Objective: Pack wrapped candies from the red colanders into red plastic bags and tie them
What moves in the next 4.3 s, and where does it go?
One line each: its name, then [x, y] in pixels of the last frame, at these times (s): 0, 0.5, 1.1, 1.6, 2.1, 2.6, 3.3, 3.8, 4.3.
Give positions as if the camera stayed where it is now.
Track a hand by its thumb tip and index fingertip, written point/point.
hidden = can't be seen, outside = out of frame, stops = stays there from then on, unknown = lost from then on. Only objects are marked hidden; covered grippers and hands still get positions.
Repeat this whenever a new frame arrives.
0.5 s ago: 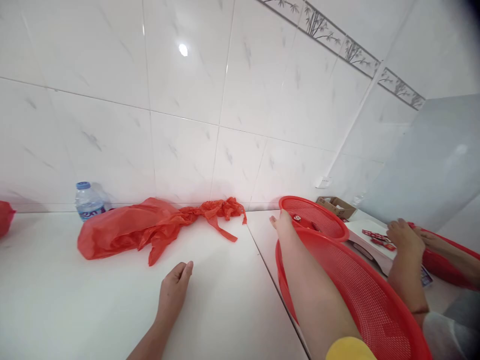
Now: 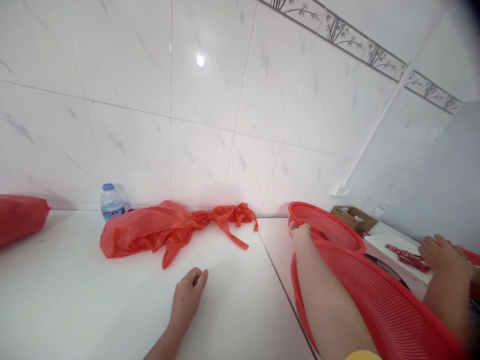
red colander with white sticker: [317, 224] [300, 215] [259, 228] [238, 253] [238, 253] [238, 253] [297, 282] [351, 299] [351, 299]
red colander: [379, 308] [379, 308] [379, 308] [379, 308] [382, 325] [340, 234] stops
red and yellow candy packet: hidden hidden [265, 239] [256, 253] [256, 253] [256, 253] [298, 281] [356, 330] [356, 330]
small red wrapped candy: hidden hidden hidden [231, 237] [231, 237] [231, 237] [268, 247] hidden hidden
left hand: [206, 272]/[195, 287] [206, 274]/[197, 288] [195, 270]/[198, 284] [182, 270]/[190, 274] [189, 267]/[194, 277] [191, 267]/[193, 282] [192, 270]/[193, 277] [169, 267]/[162, 260] [156, 256]/[151, 240]

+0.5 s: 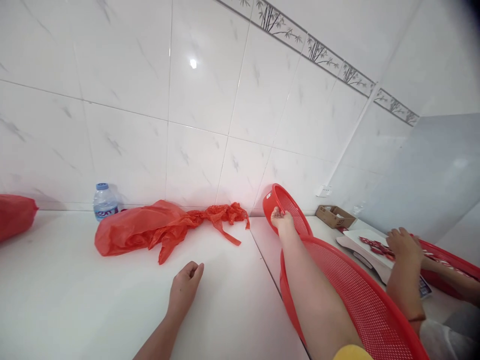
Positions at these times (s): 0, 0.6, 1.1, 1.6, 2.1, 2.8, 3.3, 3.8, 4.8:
red colander with white sticker: [287, 212] [251, 223] [232, 246] [232, 246] [232, 246] [283, 268] [327, 278] stops
red colander: [353, 305] [353, 305] [353, 305] [348, 295] [316, 223] stops
red plastic bag: hidden hidden hidden hidden hidden hidden [167, 236] [164, 237] [188, 262]
red and yellow candy packet: hidden [256, 235] [248, 248] [248, 248] [248, 248] [284, 265] [320, 283] stops
small red wrapped candy: hidden hidden [225, 234] [225, 234] [225, 234] [259, 242] hidden hidden [304, 261]
left hand: [202, 266]/[194, 280] [192, 262]/[194, 276] [180, 262]/[187, 266] [187, 259]/[191, 270] [189, 260]/[190, 274] [189, 262]/[190, 270] [167, 261]/[160, 255] [153, 252]/[148, 238] [165, 253]/[166, 237]
right hand: [395, 213]/[388, 236] [255, 234]/[249, 233] [277, 338]/[275, 336] [333, 327]/[330, 321] [270, 280]/[266, 256] [298, 323]/[286, 311] unknown

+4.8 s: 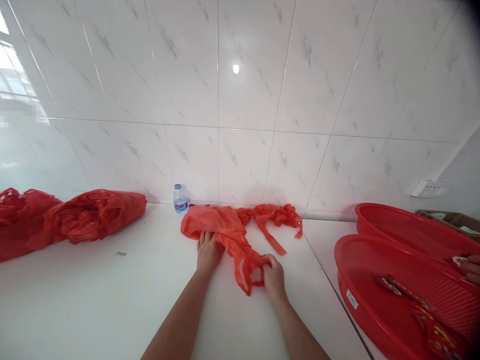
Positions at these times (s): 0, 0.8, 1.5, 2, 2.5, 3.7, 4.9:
red plastic bag: [240, 255] [265, 274] [262, 262] [258, 258] [255, 264] [270, 281] [271, 294]
left hand: [221, 244]/[221, 230] [253, 277]/[254, 256] [232, 261]/[229, 259] [232, 257]/[235, 258] [254, 281]/[262, 283] [255, 284]/[264, 291] unknown
right hand: [265, 267]/[262, 264] [275, 268]/[280, 276] [270, 271]/[265, 259] [260, 282]/[259, 286] [261, 287]/[254, 285] [283, 288]/[280, 264] [274, 298]/[270, 269]

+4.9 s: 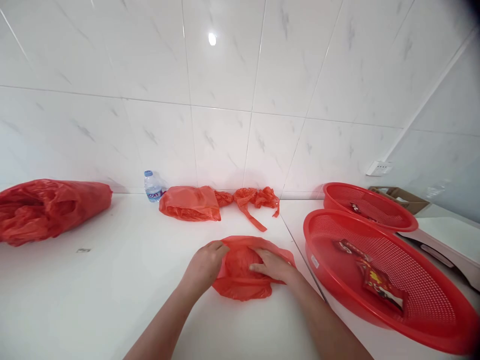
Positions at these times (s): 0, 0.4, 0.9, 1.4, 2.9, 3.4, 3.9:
red and yellow candy packet: [381, 285] [381, 285] [381, 285] [381, 285] [381, 285] [365, 262] [351, 242]
right hand: [250, 271]/[247, 247] [255, 255]/[250, 251] [255, 270]/[247, 253] [264, 270]/[252, 255] unknown

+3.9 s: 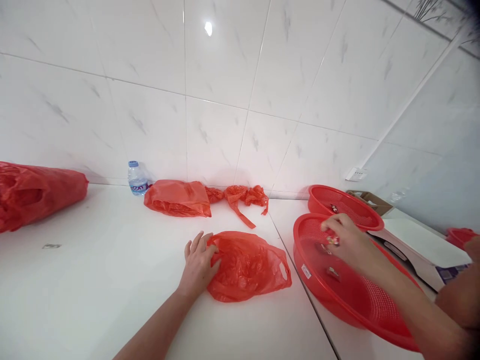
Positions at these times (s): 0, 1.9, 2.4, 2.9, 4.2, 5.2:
red plastic bag: [244, 266] [243, 263] [244, 263] [237, 267] [246, 254] [230, 246]
red and yellow candy packet: [332, 239] [244, 262] [244, 262] hidden hidden hidden
small red wrapped candy: [333, 272] hidden [320, 236] [226, 256] hidden hidden
left hand: [215, 257]/[216, 255] [212, 250]/[215, 248] [212, 248]/[214, 247] [202, 248]/[208, 248] [189, 234]/[187, 200] [208, 225]/[214, 227]

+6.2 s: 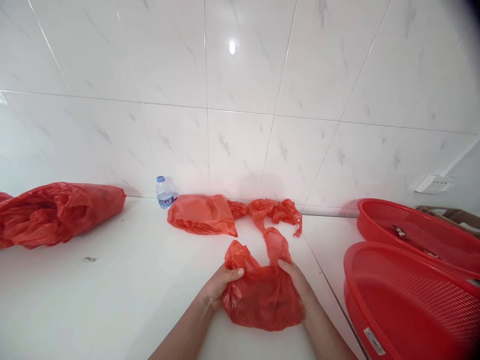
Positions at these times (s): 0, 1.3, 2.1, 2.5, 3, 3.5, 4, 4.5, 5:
red plastic bag: [263, 292] [252, 315] [264, 304] [263, 309] [263, 302] [267, 301] [267, 296] [272, 291] [269, 297]
left hand: [243, 269]/[249, 262] [255, 274]/[247, 267] [251, 265]/[246, 277] [256, 270]/[258, 260] [251, 278]/[249, 276] [244, 280]/[251, 279] [246, 275]/[253, 275] [238, 310]/[236, 320] [256, 326]/[247, 270]
right hand: [280, 260]/[271, 260] [242, 279]/[244, 272] [269, 256]/[265, 263] [266, 264]/[260, 267] [267, 264]/[262, 257] [271, 267]/[267, 257] [282, 253]/[277, 250] [300, 253]/[299, 249] [284, 263]/[285, 249]

